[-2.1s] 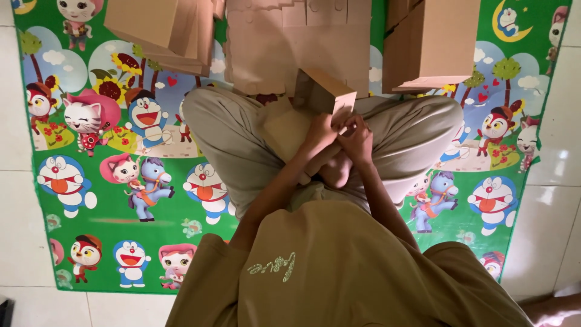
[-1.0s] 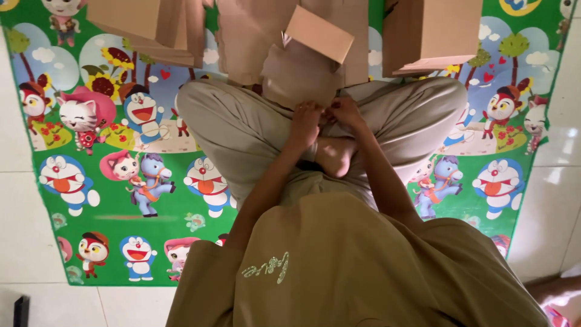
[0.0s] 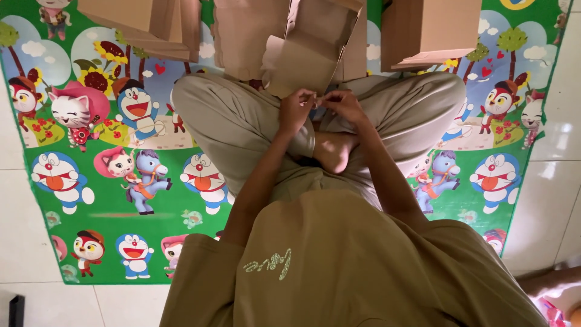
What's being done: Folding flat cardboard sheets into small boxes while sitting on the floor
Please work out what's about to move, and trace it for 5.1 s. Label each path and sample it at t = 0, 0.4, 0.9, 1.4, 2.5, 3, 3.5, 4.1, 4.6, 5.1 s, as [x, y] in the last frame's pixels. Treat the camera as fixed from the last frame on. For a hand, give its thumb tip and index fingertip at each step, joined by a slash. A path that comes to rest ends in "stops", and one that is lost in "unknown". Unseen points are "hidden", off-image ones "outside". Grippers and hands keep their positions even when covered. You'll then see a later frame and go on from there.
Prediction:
small brown cardboard box: [310, 47] [310, 52] [306, 55] [307, 45] [339, 73] [307, 77] [298, 84] [293, 82] [301, 58] [317, 45]
left hand: [314, 96]/[313, 93] [315, 94]/[315, 96] [310, 98]/[312, 96] [263, 72]/[266, 62] [309, 68]/[317, 71] [308, 78]/[301, 75] [313, 86]/[307, 81] [314, 91]/[307, 79] [323, 63]/[317, 61] [286, 28]/[271, 2]
right hand: [320, 102]/[325, 102] [318, 102]/[321, 100] [316, 103]/[318, 100] [337, 80]/[336, 75] [328, 73]/[331, 58] [333, 69]/[334, 67] [323, 74]/[322, 74] [318, 89]/[321, 81] [316, 73]/[329, 54] [360, 43]/[365, 32]

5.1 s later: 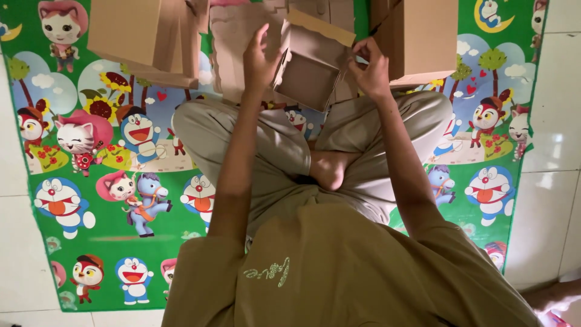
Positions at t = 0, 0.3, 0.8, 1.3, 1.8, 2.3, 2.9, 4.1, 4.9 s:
small brown cardboard box: [311, 64] [314, 62] [306, 79] [306, 75] [309, 77] [309, 80] [306, 84] outside outside
left hand: [282, 49]/[267, 25] [284, 40]/[286, 33] [278, 70]/[269, 55] [284, 100]/[284, 68] [286, 89]/[283, 69] [284, 87]/[279, 68] [286, 90]/[281, 82] [270, 85]/[278, 75] [270, 87]/[278, 78]
right hand: [352, 61]/[356, 51] [355, 63]/[360, 48] [345, 93]/[342, 67] [330, 102]/[323, 91] [326, 106]/[325, 94] [327, 98]/[334, 92] [329, 94]/[335, 90] outside outside

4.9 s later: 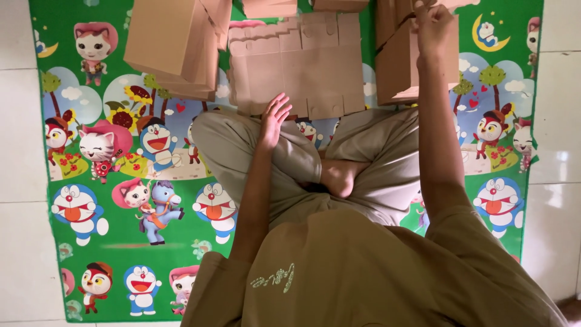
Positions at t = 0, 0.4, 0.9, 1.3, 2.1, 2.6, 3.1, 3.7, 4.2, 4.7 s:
small brown cardboard box: [449, 3] outside stops
flat die-cut cardboard sheet: [298, 74] [298, 74] [291, 77] [285, 71] [279, 67] [283, 65] [284, 72] [281, 67] [273, 64] [276, 60]
left hand: [276, 101]/[283, 94] [279, 103]/[284, 96] [305, 131]/[301, 111] [305, 130]/[302, 107] [301, 131]/[302, 107] [300, 127]/[300, 105] [303, 123]/[307, 113] [277, 101]/[278, 90] [283, 101]/[275, 89] [284, 105]/[278, 78]
right hand: [420, 2]/[428, 22] [412, 28]/[410, 37] [343, 101]/[362, 84] [346, 85]/[346, 87] [322, 60]/[316, 31] [318, 85]/[334, 74] [318, 88]/[318, 80] [275, 99]/[285, 89] [289, 112]/[285, 92] [288, 65]/[281, 47]

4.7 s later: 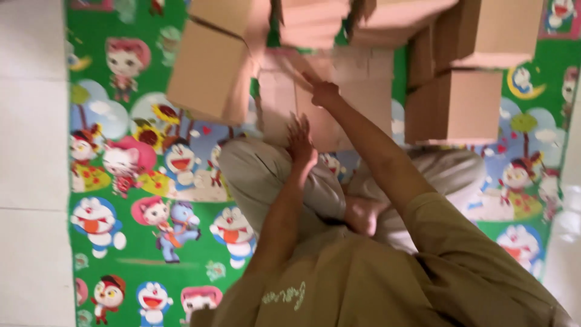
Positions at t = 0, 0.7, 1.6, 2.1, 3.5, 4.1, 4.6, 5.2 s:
flat die-cut cardboard sheet: [307, 102] [309, 100] [308, 109] [313, 111] [311, 118] [317, 118] [318, 115] [322, 118]
left hand: [308, 138]/[305, 114] [305, 142]/[297, 117] [308, 149]/[300, 126] [326, 135]/[321, 128] [273, 135]/[255, 133] [273, 136]/[277, 132] [271, 131]/[270, 116] [288, 137]/[285, 128]
right hand: [315, 100]/[309, 82] [323, 139]/[311, 127] [333, 105]/[326, 87] [331, 142]/[333, 128] [354, 146]/[358, 122] stops

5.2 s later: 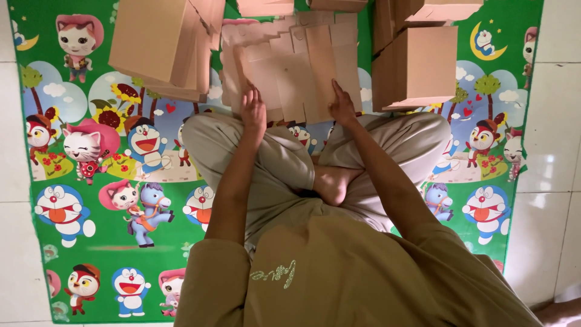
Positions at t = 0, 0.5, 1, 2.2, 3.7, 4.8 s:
flat die-cut cardboard sheet: [292, 78] [289, 82] [278, 83] [284, 79] [278, 75] [296, 69]
left hand: [259, 101]/[255, 91] [257, 107]/[249, 78] [242, 105]/[233, 81] [253, 100]/[242, 86] [242, 92]/[236, 73] [310, 99]/[299, 55]
right hand: [327, 103]/[331, 77] [332, 109]/[331, 77] [323, 114]/[323, 85] [317, 109]/[319, 78] [322, 106]/[321, 72] [326, 103]/[318, 67]

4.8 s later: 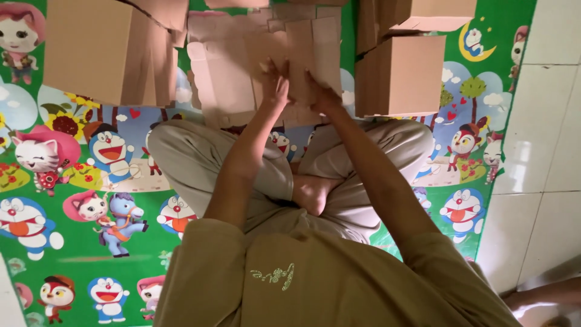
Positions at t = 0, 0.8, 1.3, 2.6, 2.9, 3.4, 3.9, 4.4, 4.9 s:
left hand: [298, 103]/[286, 57] [302, 113]/[266, 82] [282, 113]/[272, 98] [290, 98]/[276, 97] [298, 110]/[292, 104] [295, 130]/[282, 104] [293, 143]/[286, 104] [254, 118]/[263, 104] [220, 113]/[214, 90]
right hand: [316, 108]/[307, 70] [310, 113]/[315, 81] [317, 111]/[320, 101] [317, 116]/[320, 110] [313, 124]/[306, 107] [318, 131]/[296, 105] [311, 125]/[294, 106] [320, 127]/[318, 106] [257, 115]/[251, 100]

